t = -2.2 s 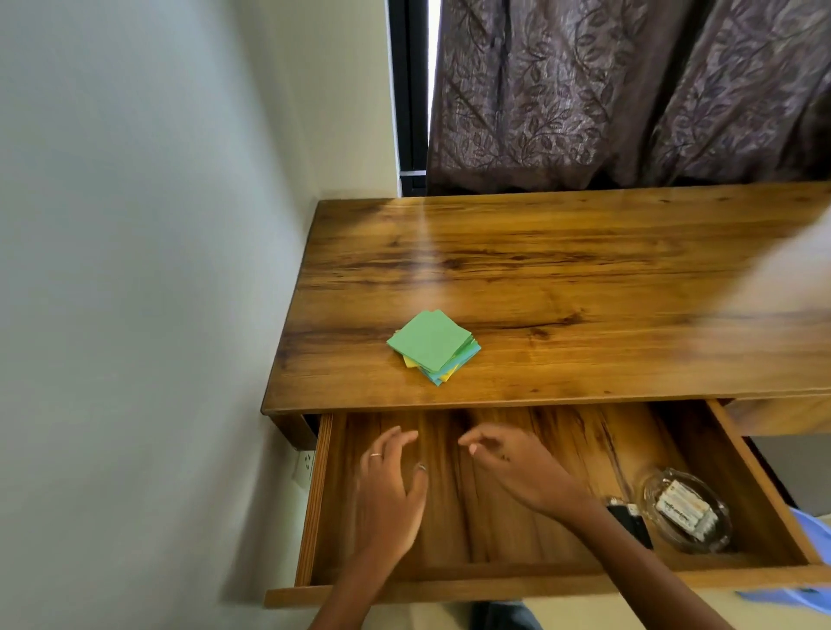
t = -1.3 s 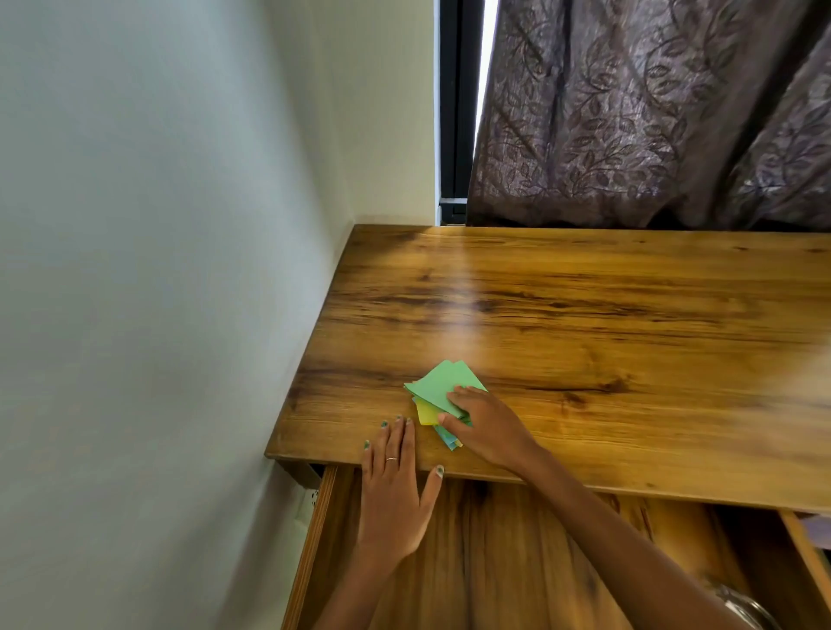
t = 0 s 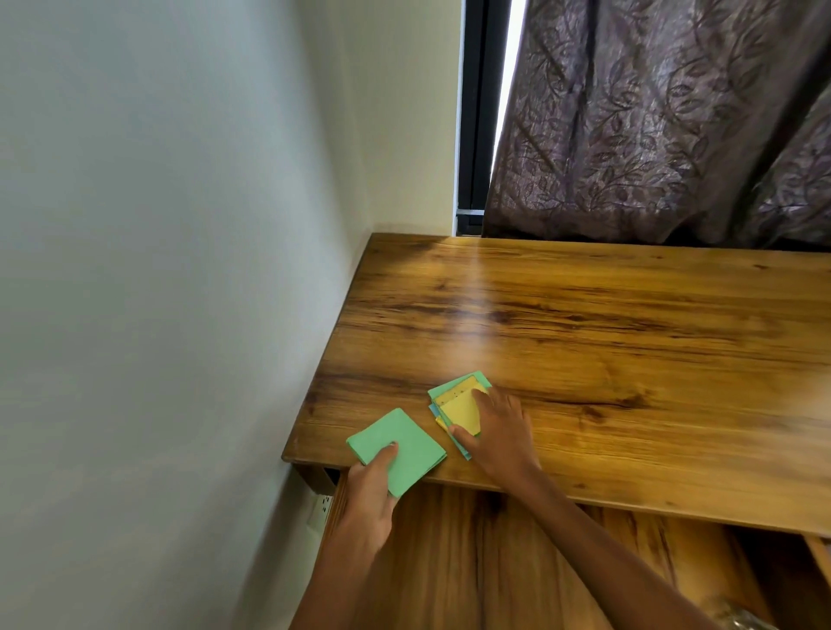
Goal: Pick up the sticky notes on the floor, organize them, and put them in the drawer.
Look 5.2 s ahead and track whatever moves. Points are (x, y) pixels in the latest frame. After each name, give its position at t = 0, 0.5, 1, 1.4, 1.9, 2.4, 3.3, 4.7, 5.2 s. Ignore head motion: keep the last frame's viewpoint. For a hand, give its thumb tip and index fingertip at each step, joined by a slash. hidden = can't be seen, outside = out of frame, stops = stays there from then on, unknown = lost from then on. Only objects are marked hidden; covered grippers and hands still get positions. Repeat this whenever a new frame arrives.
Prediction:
yellow sticky note with writing: (462, 405) (544, 396) (554, 400) (554, 400) (554, 400) (554, 400) hidden hidden hidden
green sticky note pad: (457, 383) (457, 383) (461, 401) (457, 384) (392, 445) (405, 447) (403, 448) hidden hidden
plain yellow sticky note: hidden hidden hidden hidden (473, 405) (468, 401) (554, 399) (554, 399) hidden
blue sticky note pad: hidden hidden hidden hidden (471, 426) (471, 426) (467, 406) (401, 448) (403, 448)
yellow sticky note pad with logo: hidden hidden hidden hidden hidden hidden hidden (467, 417) (529, 380)
right hand: (449, 420)/(474, 385) (526, 408)/(555, 382) (429, 434)/(446, 398) (452, 406)/(456, 402) (399, 469)/(400, 459) (455, 420)/(491, 372) (447, 435)/(465, 398) (450, 435)/(476, 387) (510, 397)/(559, 357)

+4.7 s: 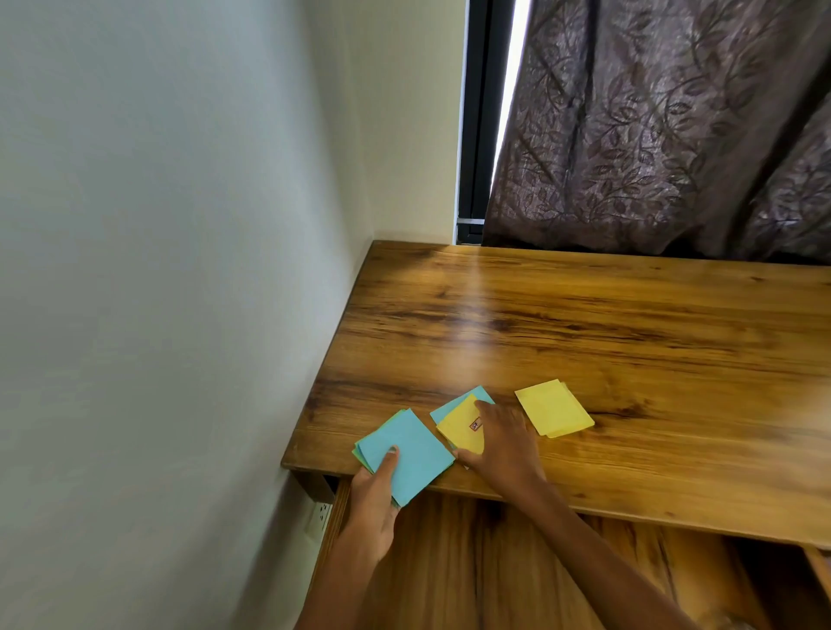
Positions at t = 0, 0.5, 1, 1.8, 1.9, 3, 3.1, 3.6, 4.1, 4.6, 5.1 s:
yellow sticky note pad with logo: (467, 425) (529, 389) (555, 411) stops
blue sticky note pad: (462, 405) (462, 405) (473, 424) (476, 404) (442, 419) (469, 424) (470, 421) (474, 440) (477, 441) (472, 446) (443, 557)
left hand: (400, 451)/(394, 447) (400, 452)/(392, 446) (401, 451)/(392, 446) (400, 450)/(394, 444) (394, 444)/(395, 442) (464, 422)/(452, 405) (463, 417)/(446, 395) (447, 410)/(450, 398) (471, 428)/(452, 418) (465, 437)/(449, 428) (428, 540)/(415, 518)
right hand: (450, 443)/(476, 395) (511, 406)/(559, 366) (451, 460)/(472, 415) (490, 432)/(486, 407) (456, 458)/(452, 429) (482, 415)/(489, 380) (488, 413)/(491, 390) (490, 414)/(488, 412) (497, 409)/(493, 405) (498, 420)/(484, 420) (470, 537)/(471, 513)

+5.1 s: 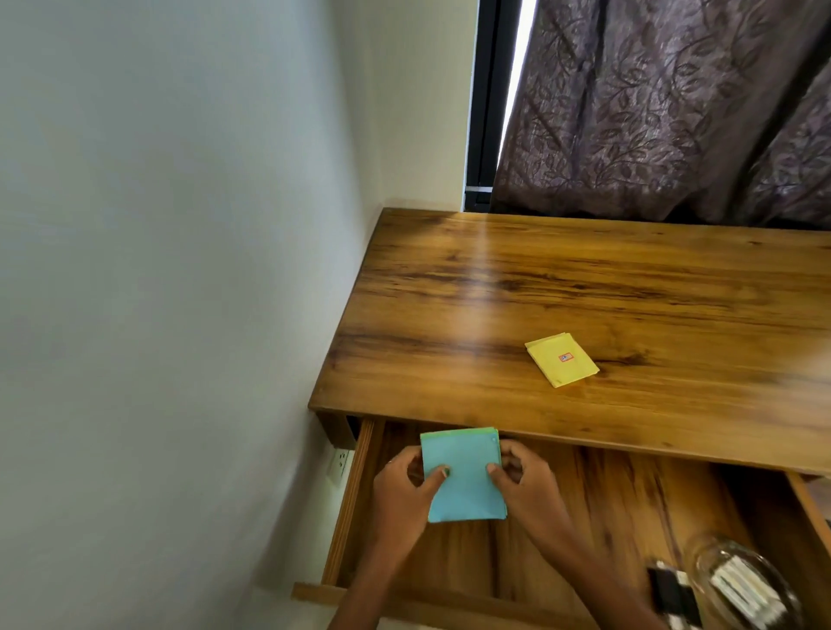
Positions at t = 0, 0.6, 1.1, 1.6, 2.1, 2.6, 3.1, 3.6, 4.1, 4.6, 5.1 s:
yellow sticky note pad with logo: (562, 360) (562, 360) (562, 360) (562, 360) (562, 360) (557, 360) (557, 357) (546, 371) (543, 372) (508, 398) (414, 531)
blue sticky note pad: (464, 475) (447, 546) (409, 537) (390, 535) (396, 525) stops
left hand: (449, 465)/(435, 449) (445, 545)/(429, 500) (442, 564)/(432, 521) (440, 569)/(425, 556) (523, 441)/(518, 407) (573, 396)/(543, 354) (560, 374)/(536, 343) (540, 379)/(543, 365) (529, 376)/(535, 364) (485, 397)/(482, 373) (391, 525)/(382, 495)
right hand: (487, 463)/(486, 443) (473, 565)/(480, 527) (453, 556)/(436, 534) (438, 549)/(430, 524) (563, 396)/(559, 377) (561, 365)/(582, 345) (561, 364)/(568, 354) (562, 371)/(561, 322) (558, 373)/(560, 332) (526, 391)/(529, 366) (431, 520)/(433, 500)

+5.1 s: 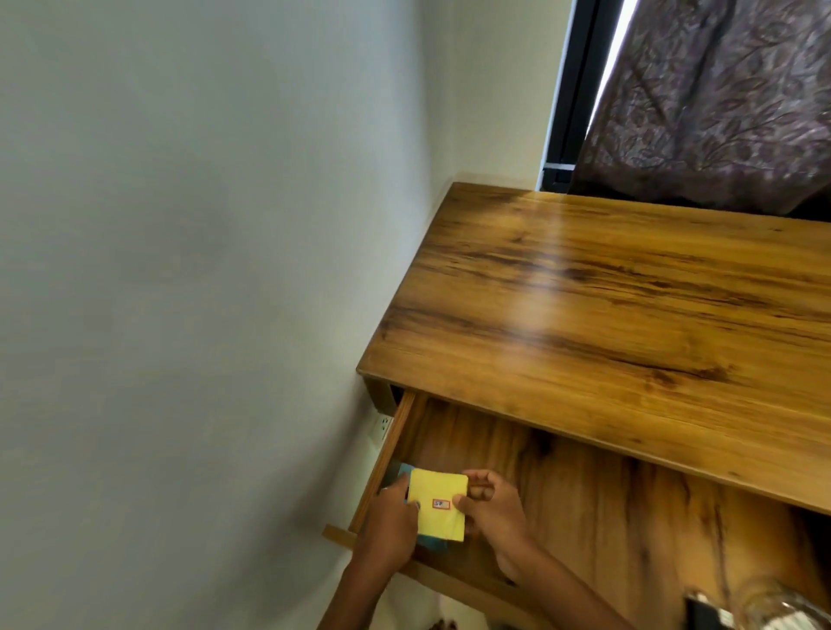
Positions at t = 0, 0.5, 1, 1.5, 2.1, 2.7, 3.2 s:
yellow sticky note pad with logo: (438, 504) (410, 503) (410, 503) (409, 511) (429, 483) (429, 483) hidden
wooden desk drawer: (604, 543) (604, 543) (604, 543) (604, 543) (601, 557) (586, 521) (579, 473)
left hand: (416, 494)/(413, 465) (428, 523)/(418, 495) (429, 526)/(417, 502) (450, 530)/(436, 534) outside/(538, 589) (570, 565)/(549, 460) (551, 462)/(557, 396)
right hand: (456, 497)/(461, 480) (440, 514)/(434, 493) (445, 527)/(422, 514) (457, 526)/(445, 509) (545, 623)/(552, 588) (543, 553)/(561, 497) (586, 468)/(583, 405)

